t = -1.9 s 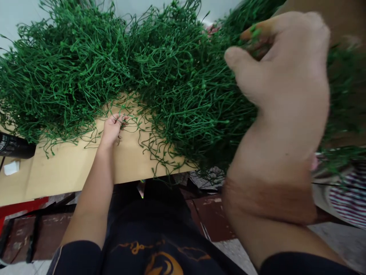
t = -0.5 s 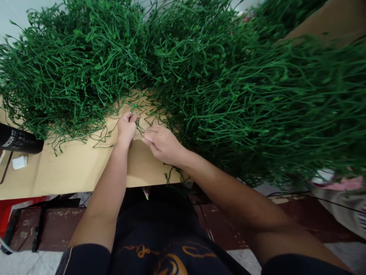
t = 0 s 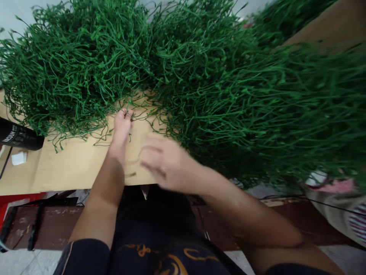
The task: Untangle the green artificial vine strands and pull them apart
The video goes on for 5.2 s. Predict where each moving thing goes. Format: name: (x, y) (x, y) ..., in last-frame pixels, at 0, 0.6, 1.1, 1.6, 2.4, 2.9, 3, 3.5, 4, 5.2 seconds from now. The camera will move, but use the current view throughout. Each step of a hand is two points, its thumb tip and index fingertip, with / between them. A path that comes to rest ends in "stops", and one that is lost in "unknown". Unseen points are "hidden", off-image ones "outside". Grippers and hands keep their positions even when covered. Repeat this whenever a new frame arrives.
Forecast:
small tangled bunch of green vines: (128, 121) (133, 122) (127, 118) (139, 126) (105, 149) hidden hidden hidden hidden hidden
small tangled bunch of green vines: hidden hidden hidden hidden hidden hidden hidden hidden (85, 127) (137, 152)
green artificial vine strand: hidden (141, 122) (108, 168) hidden hidden hidden hidden hidden hidden hidden
green artificial vine strand: hidden hidden hidden hidden hidden (104, 141) (104, 141) (119, 136) hidden hidden
left hand: (130, 111)/(131, 114) (135, 112)/(134, 116) (129, 111)/(129, 114) (145, 121)/(143, 126) (107, 151)/(108, 158) unknown
right hand: (146, 159)/(146, 168) (144, 122)/(144, 126) (130, 163)/(133, 171) (230, 95)/(241, 79) (137, 131)/(138, 113) (134, 136)/(141, 128) (118, 144)/(118, 131) (128, 135)/(123, 135) (214, 78)/(243, 47) (139, 142)/(137, 146)

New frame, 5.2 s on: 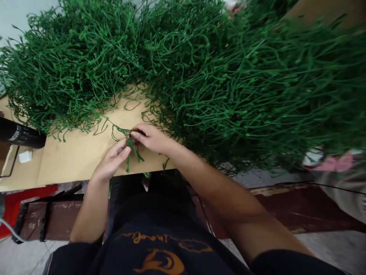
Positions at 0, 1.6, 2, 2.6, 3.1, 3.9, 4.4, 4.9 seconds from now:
small tangled bunch of green vines: (129, 142) (119, 146) (119, 143) (119, 142) (126, 140) (128, 142) (123, 138) (126, 141)
green artificial vine strand: hidden hidden hidden hidden hidden (131, 133) (129, 170) hidden
left hand: (130, 148)/(136, 138) (118, 121)/(119, 129) (116, 119)/(125, 123) (116, 120)/(122, 124) (120, 117)/(120, 128) (126, 122)/(126, 129) (118, 117)/(117, 126) (123, 117)/(121, 127)
right hand: (131, 134)/(130, 137) (164, 109)/(169, 128) unknown

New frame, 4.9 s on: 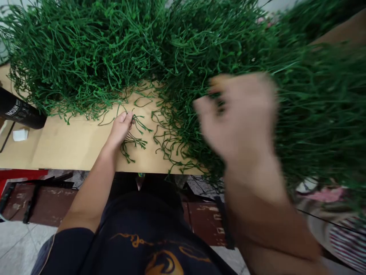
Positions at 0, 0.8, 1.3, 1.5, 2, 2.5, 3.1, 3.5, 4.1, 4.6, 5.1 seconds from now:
small tangled bunch of green vines: (132, 136) (128, 135) (134, 134) (130, 136) (133, 135) (127, 126) (128, 133) (126, 137) (129, 127) (130, 119) (137, 116)
green artificial vine strand: hidden hidden hidden hidden (140, 121) (141, 156) hidden hidden hidden hidden hidden
left hand: (133, 110)/(130, 121) (123, 108)/(124, 115) (130, 107)/(132, 115) (128, 103)/(132, 113) (131, 107)/(133, 117) (114, 100)/(117, 111) (121, 99)/(124, 114) (119, 101)/(123, 111) (113, 95)/(119, 108) (121, 97)/(129, 107) (140, 118)/(142, 120)
right hand: (193, 110)/(196, 98) (186, 134)/(183, 149) (185, 102)/(185, 83) (136, 120)/(133, 109) (141, 120)/(143, 127) (153, 144)/(155, 154) (129, 129)/(129, 133) (133, 140)/(133, 147) (146, 124)/(149, 108) (142, 117)/(141, 123) (145, 109)/(146, 118)

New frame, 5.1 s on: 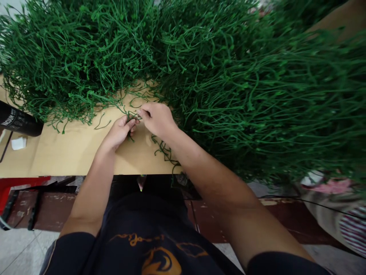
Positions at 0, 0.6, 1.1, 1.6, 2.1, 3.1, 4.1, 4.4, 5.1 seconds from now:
small tangled bunch of green vines: (133, 118) (137, 119) (128, 126) (130, 121) (126, 122) (127, 117) (131, 119) hidden hidden
small tangled bunch of green vines: hidden hidden hidden hidden hidden hidden hidden (118, 119) (132, 124)
left hand: (135, 120)/(137, 123) (138, 119)/(137, 124) (122, 107)/(123, 116) (125, 108)/(124, 116) (126, 106)/(127, 115) (124, 105)/(126, 114) (136, 116)/(137, 124) (158, 146)/(156, 143) (127, 114)/(129, 118)
right hand: (139, 111)/(141, 120) (140, 118)/(136, 119) (128, 128)/(131, 137) (144, 113)/(140, 117) (133, 119)/(133, 123) unknown

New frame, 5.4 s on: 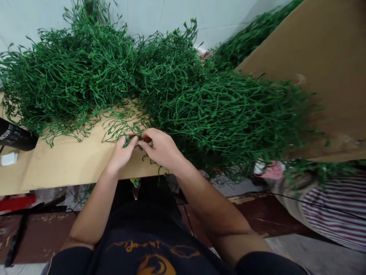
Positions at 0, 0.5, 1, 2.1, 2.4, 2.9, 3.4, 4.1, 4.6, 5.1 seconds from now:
small tangled bunch of green vines: (129, 133) (134, 133) (132, 136) (125, 133) (125, 132) (124, 137) (117, 133) (120, 133) (116, 134) (116, 132)
green artificial vine strand: hidden hidden hidden hidden hidden hidden hidden (129, 136) (124, 150) hidden
left hand: (139, 137)/(138, 136) (113, 128)/(111, 126) (116, 134)/(114, 125) (126, 133)/(126, 138) (122, 133)/(125, 133) (121, 135)/(125, 135) (119, 131)/(120, 135) (122, 129)/(122, 136) (113, 124)/(112, 131) (116, 126)/(113, 133)
right hand: (139, 142)/(141, 142) (153, 135)/(150, 136) (150, 135)/(146, 139) (133, 133)/(138, 139) (133, 132)/(135, 137) (141, 144)/(147, 153) (178, 112)/(169, 121) (132, 134)/(133, 139) (122, 158)/(124, 165) (154, 114)/(164, 105)

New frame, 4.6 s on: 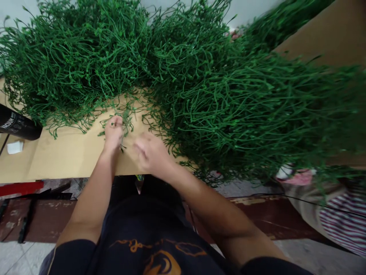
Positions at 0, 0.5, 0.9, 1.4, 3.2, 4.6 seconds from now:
small tangled bunch of green vines: (121, 126) (122, 125) (125, 125) (119, 124) (119, 130) (135, 126)
green artificial vine strand: hidden hidden (134, 125) (167, 99) hidden hidden
left hand: (118, 115)/(117, 122) (122, 118)/(118, 125) (128, 119)/(126, 123) (115, 113)/(117, 122) (108, 111)/(111, 117) (138, 131)/(139, 135)
right hand: (128, 154)/(130, 160) (170, 104)/(180, 95) (134, 129)/(137, 134) (189, 115)/(181, 126) (179, 124)/(212, 78) (141, 129)/(147, 126)

